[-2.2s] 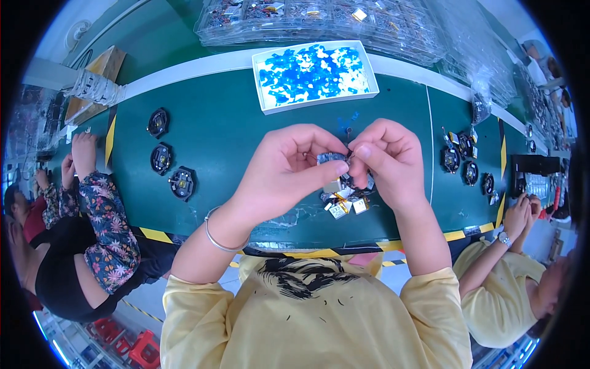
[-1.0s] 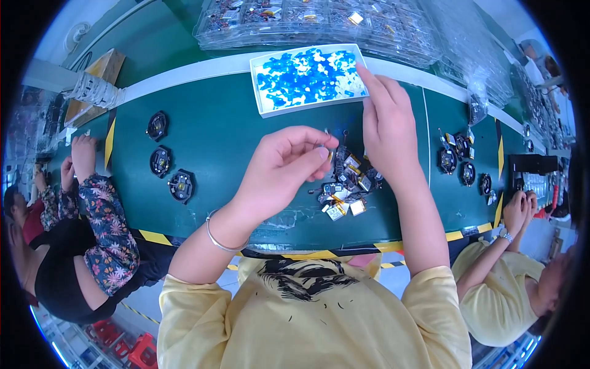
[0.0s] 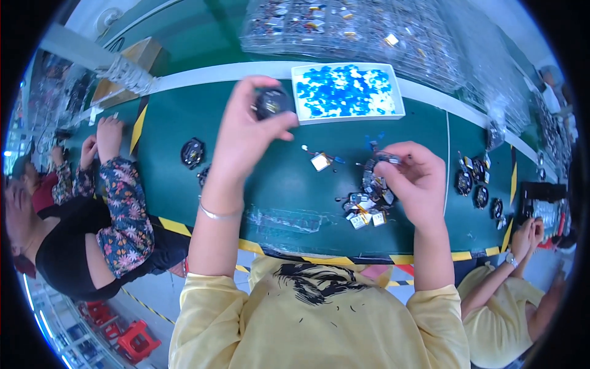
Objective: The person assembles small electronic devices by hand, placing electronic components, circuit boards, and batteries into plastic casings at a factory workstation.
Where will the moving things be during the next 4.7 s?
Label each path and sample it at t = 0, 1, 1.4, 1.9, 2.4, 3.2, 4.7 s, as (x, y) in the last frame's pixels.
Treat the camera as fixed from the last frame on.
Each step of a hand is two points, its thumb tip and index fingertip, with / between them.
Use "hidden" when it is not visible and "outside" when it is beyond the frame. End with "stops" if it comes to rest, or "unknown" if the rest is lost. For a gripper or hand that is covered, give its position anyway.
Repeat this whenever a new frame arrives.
black round watch casing: (272, 104) (357, 163) (350, 163) (355, 170) (354, 169) (341, 151) (360, 167)
circuit board with wired battery: (387, 159) (388, 166) (387, 166) (393, 169) (388, 177) (374, 155) (391, 157)
left hand: (295, 116)/(279, 84) (359, 166)/(369, 147) (360, 161)/(367, 149) (358, 173)/(370, 159) (355, 171)/(369, 155) (351, 143)/(356, 142) (357, 163)/(367, 142)
right hand: (383, 166)/(385, 153) (372, 171)/(380, 160) (372, 165)/(379, 160) (380, 172)/(387, 165) (375, 177)/(383, 172) (366, 163)/(368, 144) (366, 178)/(373, 152)

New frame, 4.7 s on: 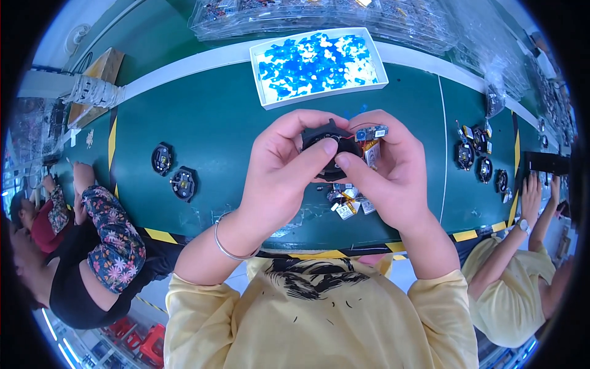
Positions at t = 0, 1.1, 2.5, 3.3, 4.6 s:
black round watch casing: (330, 152) (347, 149) (329, 153) (326, 180) (294, 157)
circuit board with wired battery: (371, 135) (379, 125) (359, 133) (339, 140) (283, 108)
left hand: (328, 147)/(338, 119) (346, 157)/(354, 120) (327, 144)/(343, 127) (333, 157)/(334, 158) (309, 118)/(312, 121)
right hand: (342, 163)/(347, 130) (350, 144)/(354, 123) (364, 162)/(370, 121) (362, 151)/(361, 147) (365, 120)/(355, 111)

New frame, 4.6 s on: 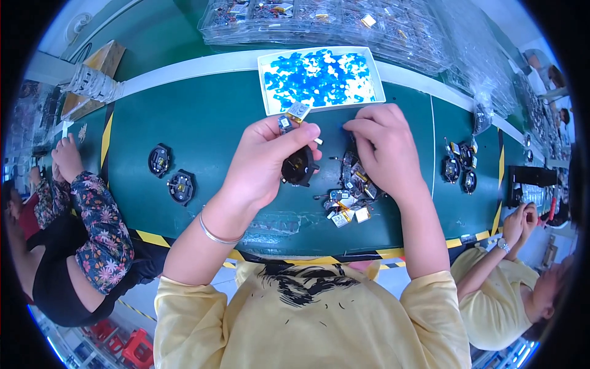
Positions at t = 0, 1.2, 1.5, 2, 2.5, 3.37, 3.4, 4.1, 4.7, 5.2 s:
black round watch casing: (298, 165) (332, 164) (335, 167) (323, 168) (315, 159) hidden hidden (465, 155) stops
circuit board with wired battery: (290, 118) (355, 134) (361, 136) (342, 139) (342, 136) hidden hidden hidden hidden hidden
circuit board with wired battery: hidden hidden hidden hidden hidden (303, 158) (306, 158) (341, 164) (347, 173) (345, 180)
left hand: (314, 129)/(316, 133) (333, 167)/(344, 137) (336, 174)/(347, 137) (330, 158)/(335, 137) (333, 150)/(336, 144) (299, 157)/(303, 146) (300, 158)/(304, 148) (341, 177)/(337, 161) (338, 166)/(345, 162) (339, 169)/(342, 166)
right hand: (362, 134)/(354, 125) (356, 161)/(362, 153) (354, 162)/(362, 153) (346, 165)/(356, 149) (356, 140)/(347, 130) (454, 126)/(458, 119) (447, 121)/(452, 113) (364, 156)/(358, 143) (358, 160)/(352, 149) (349, 157)/(341, 145)

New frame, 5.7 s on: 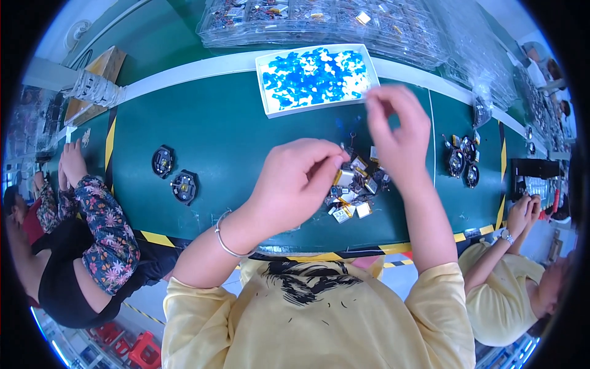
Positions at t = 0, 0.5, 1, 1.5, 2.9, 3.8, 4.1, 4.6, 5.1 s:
black round watch casing: (163, 161) (163, 161) (169, 151) (317, 143) (330, 154) (329, 157) (336, 160) (337, 158) (323, 152)
circuit board with wired battery: (343, 170) (342, 152) (351, 151) (366, 161) (367, 158) (362, 149) (367, 158) (363, 158) (356, 137)
left hand: (335, 161)/(340, 156) (324, 175)/(328, 157) (171, 155)/(156, 150) (311, 147)/(314, 137) (334, 151)/(345, 136) (332, 148)/(344, 140) (332, 159)/(343, 136) (323, 167)/(337, 127) (316, 147)/(337, 122)
right hand: (373, 106)/(371, 94) (356, 153)/(352, 142) (350, 155)/(348, 148) (358, 164)/(359, 153) (350, 157)/(356, 151) (353, 162)/(355, 139) (347, 155)/(355, 138) (347, 159)/(354, 155) (365, 151)/(358, 137)

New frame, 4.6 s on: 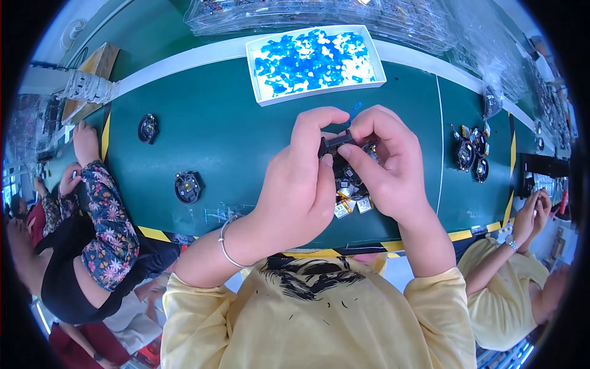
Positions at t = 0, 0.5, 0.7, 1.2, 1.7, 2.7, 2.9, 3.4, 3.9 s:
black round watch casing: (338, 149) (324, 142) (320, 147) (323, 163) (326, 156) (351, 149) (355, 154) (368, 151) (364, 146)
circuit board with wired battery: (368, 149) (360, 126) (357, 122) (355, 139) (354, 132) (377, 110) (353, 108) (335, 142) (336, 131)
left hand: (323, 159)/(338, 115) (315, 137)/(339, 109) (312, 138)/(336, 116) (325, 148)/(342, 137) (327, 144)/(341, 132) (343, 159)/(361, 115) (337, 164)/(347, 122) (344, 165)/(357, 147) (346, 158)/(362, 131)
right hand: (349, 150)/(357, 145) (370, 142)/(363, 126) (381, 129)/(366, 120) (386, 139)/(367, 127) (383, 137)/(378, 124) (355, 150)/(351, 116) (352, 151)/(351, 119) (353, 159)/(348, 120) (353, 151)/(348, 113)

